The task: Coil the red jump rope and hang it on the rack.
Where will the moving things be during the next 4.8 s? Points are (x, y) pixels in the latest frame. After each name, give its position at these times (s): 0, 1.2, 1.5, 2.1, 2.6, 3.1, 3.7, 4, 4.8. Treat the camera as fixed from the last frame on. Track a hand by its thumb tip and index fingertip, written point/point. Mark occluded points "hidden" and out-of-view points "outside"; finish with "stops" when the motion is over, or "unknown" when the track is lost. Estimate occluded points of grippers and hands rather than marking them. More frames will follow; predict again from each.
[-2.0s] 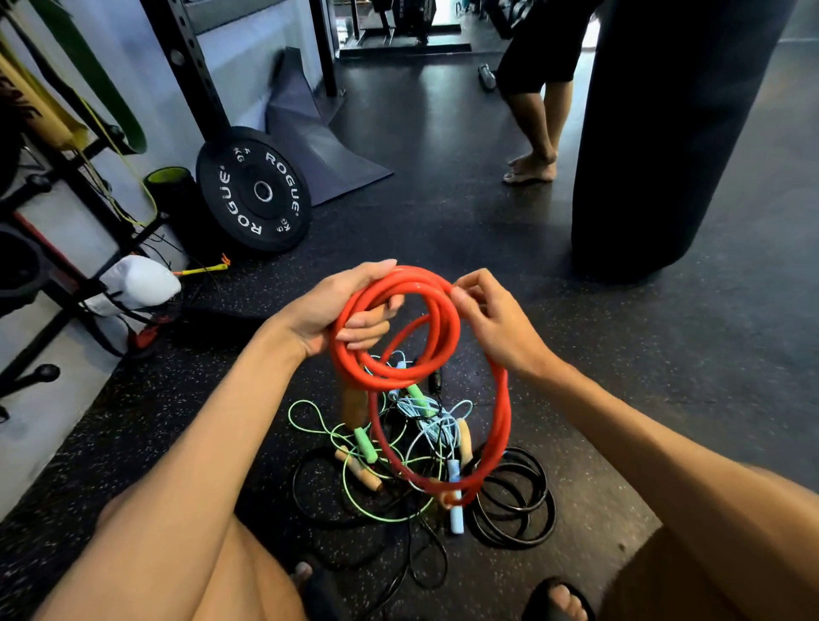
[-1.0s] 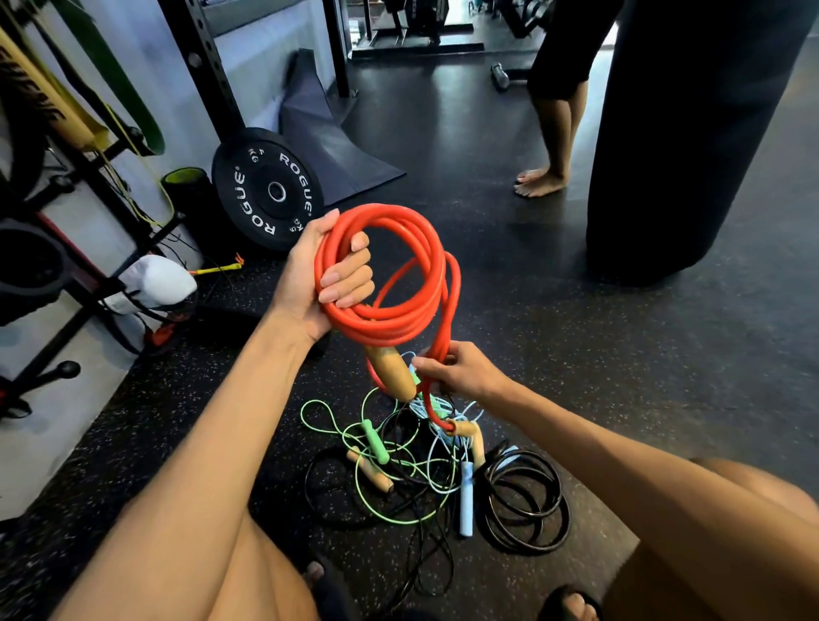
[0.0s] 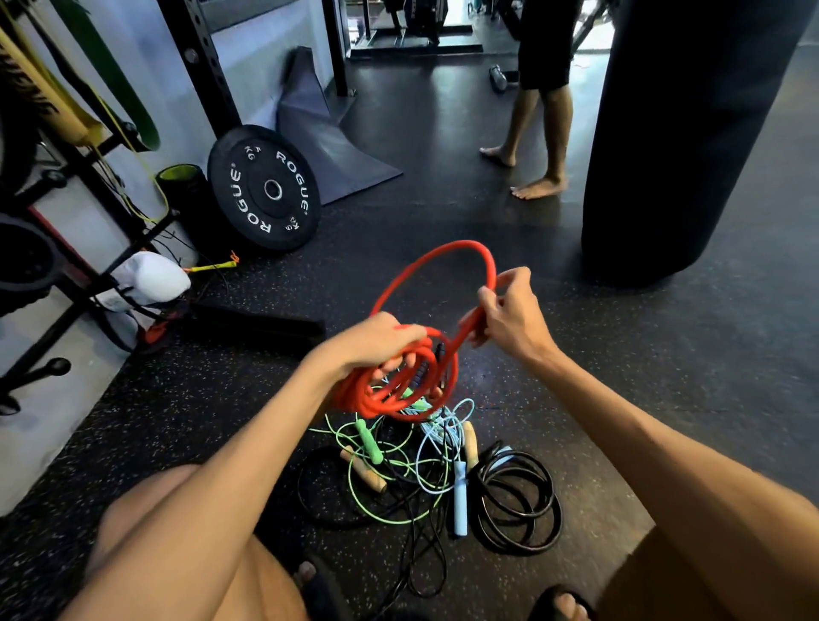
red jump rope with wooden handles: (407, 365) (396, 320) (392, 313) (346, 299) (355, 281) (405, 335) (421, 372) (419, 369) (387, 282)
left hand: (423, 329)/(410, 362) (363, 233)/(377, 271) (358, 224)/(377, 259) (311, 229)/(328, 248) (391, 258)/(375, 262) (424, 310)/(408, 329) (444, 291)/(444, 353) (445, 299)/(439, 347) (334, 211)/(363, 237)
right hand: (487, 287)/(498, 286) (466, 309)/(458, 333) (446, 339)/(445, 350) (428, 388)/(438, 390) (445, 371)/(450, 366) (426, 342)/(433, 343) (447, 297)/(469, 308) (445, 300)/(462, 312) (446, 336)/(449, 371)

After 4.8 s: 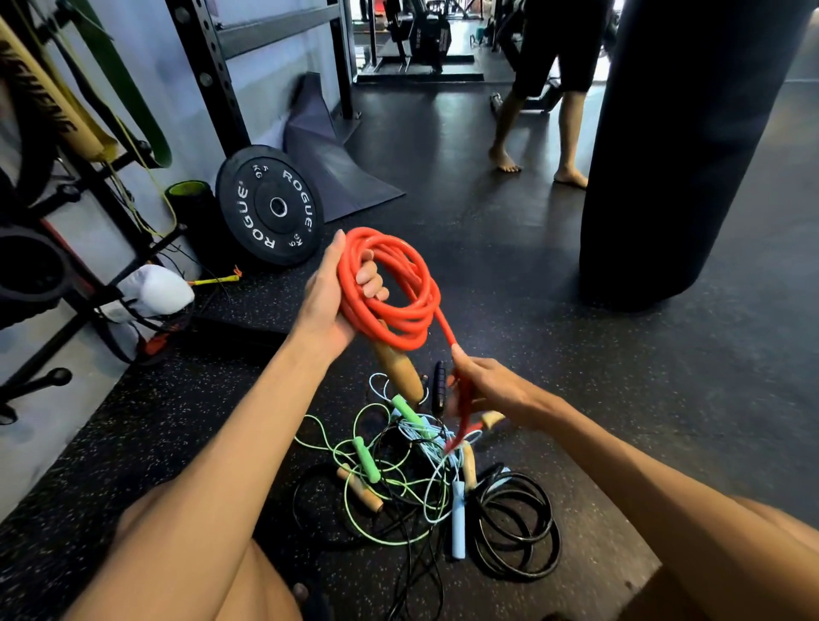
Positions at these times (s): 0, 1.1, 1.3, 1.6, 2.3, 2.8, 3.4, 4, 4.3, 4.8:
red jump rope with wooden handles: (390, 301) (337, 271) (368, 284) (396, 345) (425, 402) (374, 355) (241, 323) (172, 374) (118, 388) (74, 394)
left hand: (342, 232)/(369, 258) (387, 261)/(355, 261) (411, 284)/(387, 284) (434, 315)/(421, 332) (447, 330)/(444, 388) (341, 286)/(366, 333) (161, 287)/(204, 296) (100, 364)/(136, 362) (60, 383)/(65, 380) (3, 390)/outside
right hand: (447, 355)/(449, 389) (441, 348)/(442, 353) (444, 334)/(444, 341) (454, 324)/(454, 336) (465, 297)/(492, 330) (407, 267)/(384, 311) (251, 262)/(242, 290) (168, 347)/(177, 337) (109, 337)/(124, 343) (84, 354)/(90, 355)

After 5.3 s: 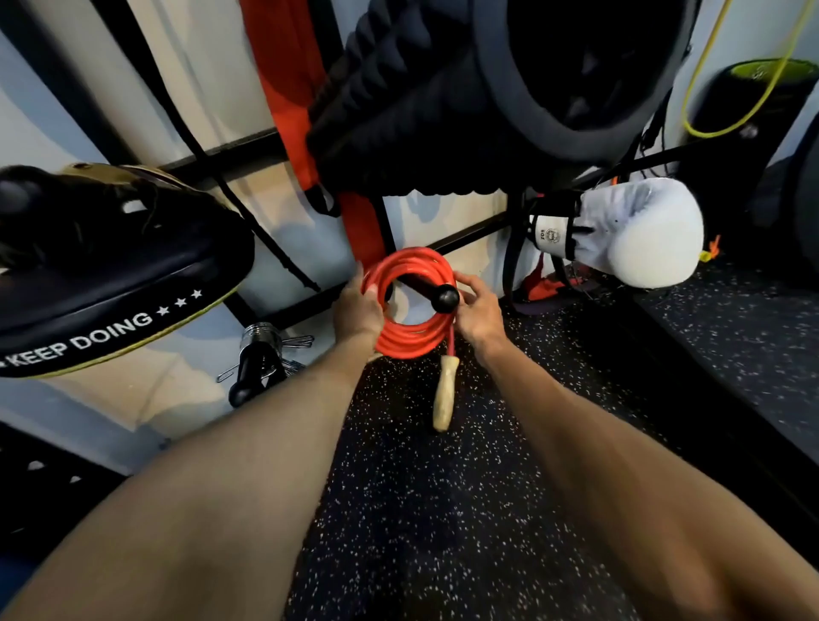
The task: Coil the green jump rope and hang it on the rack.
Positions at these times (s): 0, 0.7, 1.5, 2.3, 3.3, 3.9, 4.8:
left hand: (371, 280)/(362, 261) (541, 543)/(558, 560) outside unknown
right hand: (445, 294)/(448, 277) (677, 599)/(664, 605) outside unknown

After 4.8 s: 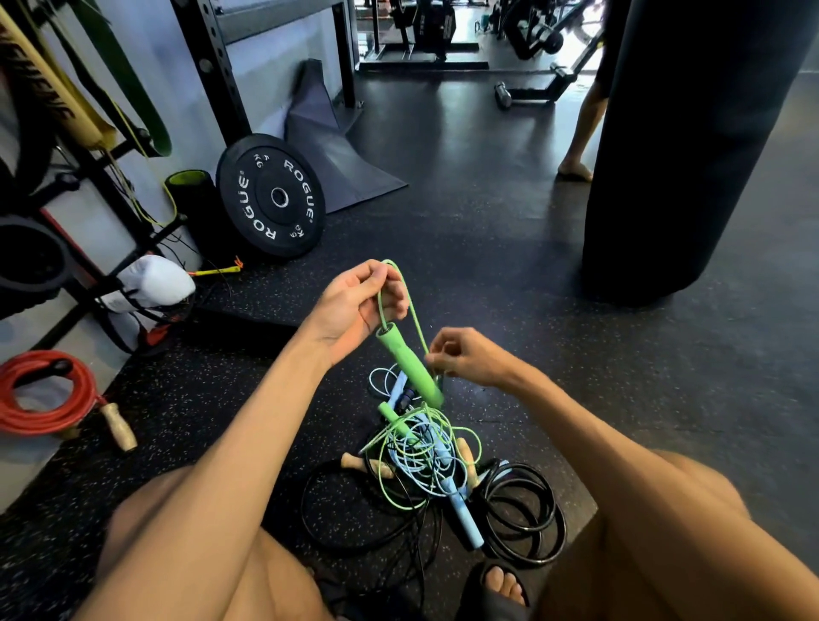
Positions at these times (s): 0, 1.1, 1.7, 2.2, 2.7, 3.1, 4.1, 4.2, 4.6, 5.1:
green jump rope: (412, 365) (390, 362) (396, 359) (374, 341) (386, 368) (391, 370) (374, 338) (383, 343) (387, 344) (320, 298)
left hand: (387, 271)/(397, 281) (405, 308)/(414, 329) (402, 278)/(401, 309) (355, 259)/(366, 272) (394, 314)/(391, 337) (410, 315)/(398, 345) (350, 270)/(351, 295) (374, 277)/(372, 304) (378, 272)/(371, 301) (274, 242)/(285, 259)
right hand: (425, 359)/(433, 360) (422, 309)/(423, 311) (427, 300)/(427, 327) (400, 375)/(411, 376) (411, 333)/(411, 348) (417, 330)/(421, 331) (461, 333)/(468, 338) (434, 332)/(438, 324) (395, 360)/(402, 358) (427, 393)/(439, 401)

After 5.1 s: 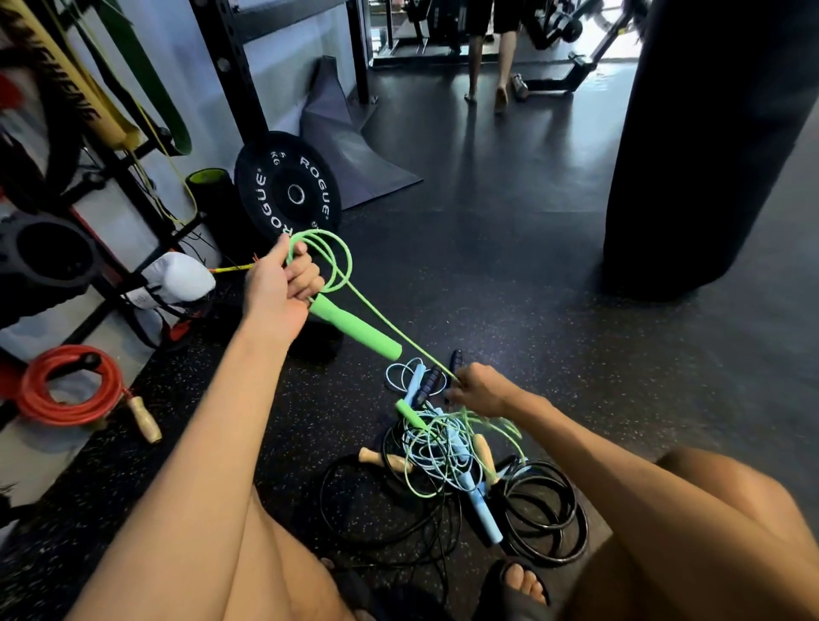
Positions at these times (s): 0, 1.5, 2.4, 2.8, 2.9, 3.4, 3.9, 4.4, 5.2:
green jump rope: (339, 292) (413, 343) (357, 306) (384, 317) (406, 338) (421, 353) (399, 327) (313, 318) (326, 346)
left hand: (294, 236)/(305, 252) (421, 299)/(421, 338) (329, 246)/(353, 260) (398, 287)/(399, 312) (411, 300)/(411, 328) (426, 302)/(424, 331) (377, 265)/(383, 289) (259, 284)/(274, 291) (299, 289)/(314, 302)
right hand: (447, 388)/(458, 396) (452, 298)/(453, 310) (440, 368)/(444, 371) (437, 327)/(436, 339) (440, 313)/(440, 326) (438, 306)/(458, 333) (456, 339)/(454, 341) (533, 363)/(529, 337) (529, 376)/(527, 366)

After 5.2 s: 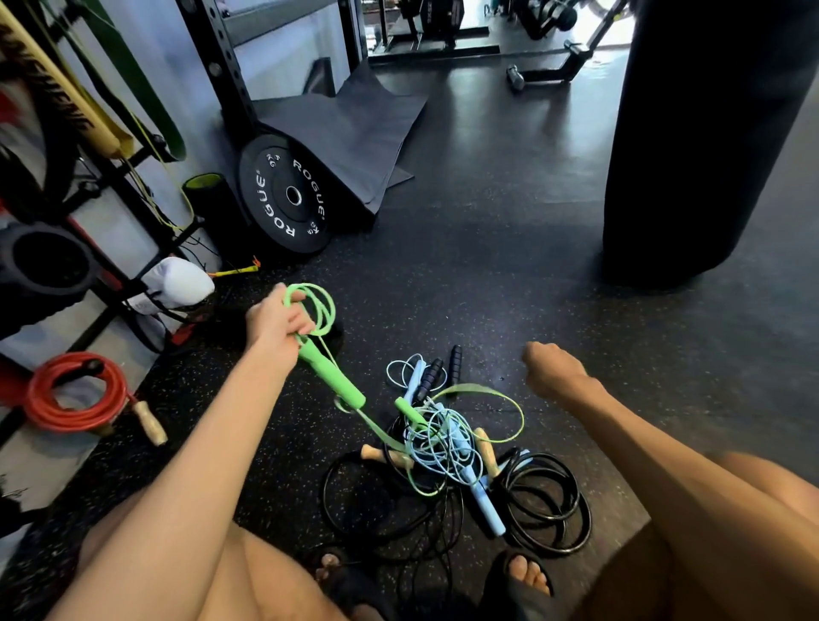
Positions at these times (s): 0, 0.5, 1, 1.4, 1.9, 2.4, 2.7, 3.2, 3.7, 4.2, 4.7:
green jump rope: (320, 343) (404, 357) (376, 315) (348, 320) (410, 362) (404, 365) (409, 358) (378, 326) (346, 322) (406, 348) (415, 352)
left hand: (291, 288)/(305, 301) (412, 304)/(411, 333) (347, 266)/(369, 273) (354, 275)/(368, 290) (415, 316)/(418, 352) (418, 313)/(392, 346) (411, 303)/(411, 335) (355, 271)/(364, 283) (337, 271)/(345, 281) (415, 304)/(421, 335) (419, 305)/(417, 337)
right hand: (525, 368)/(523, 357) (421, 338)/(412, 309) (431, 361)/(436, 359) (421, 364)/(426, 375) (431, 310)/(442, 310) (429, 306)/(434, 329) (429, 315)/(433, 327) (429, 367)/(431, 373) (424, 389)/(425, 385) (450, 300)/(450, 309) (439, 300)/(451, 313)

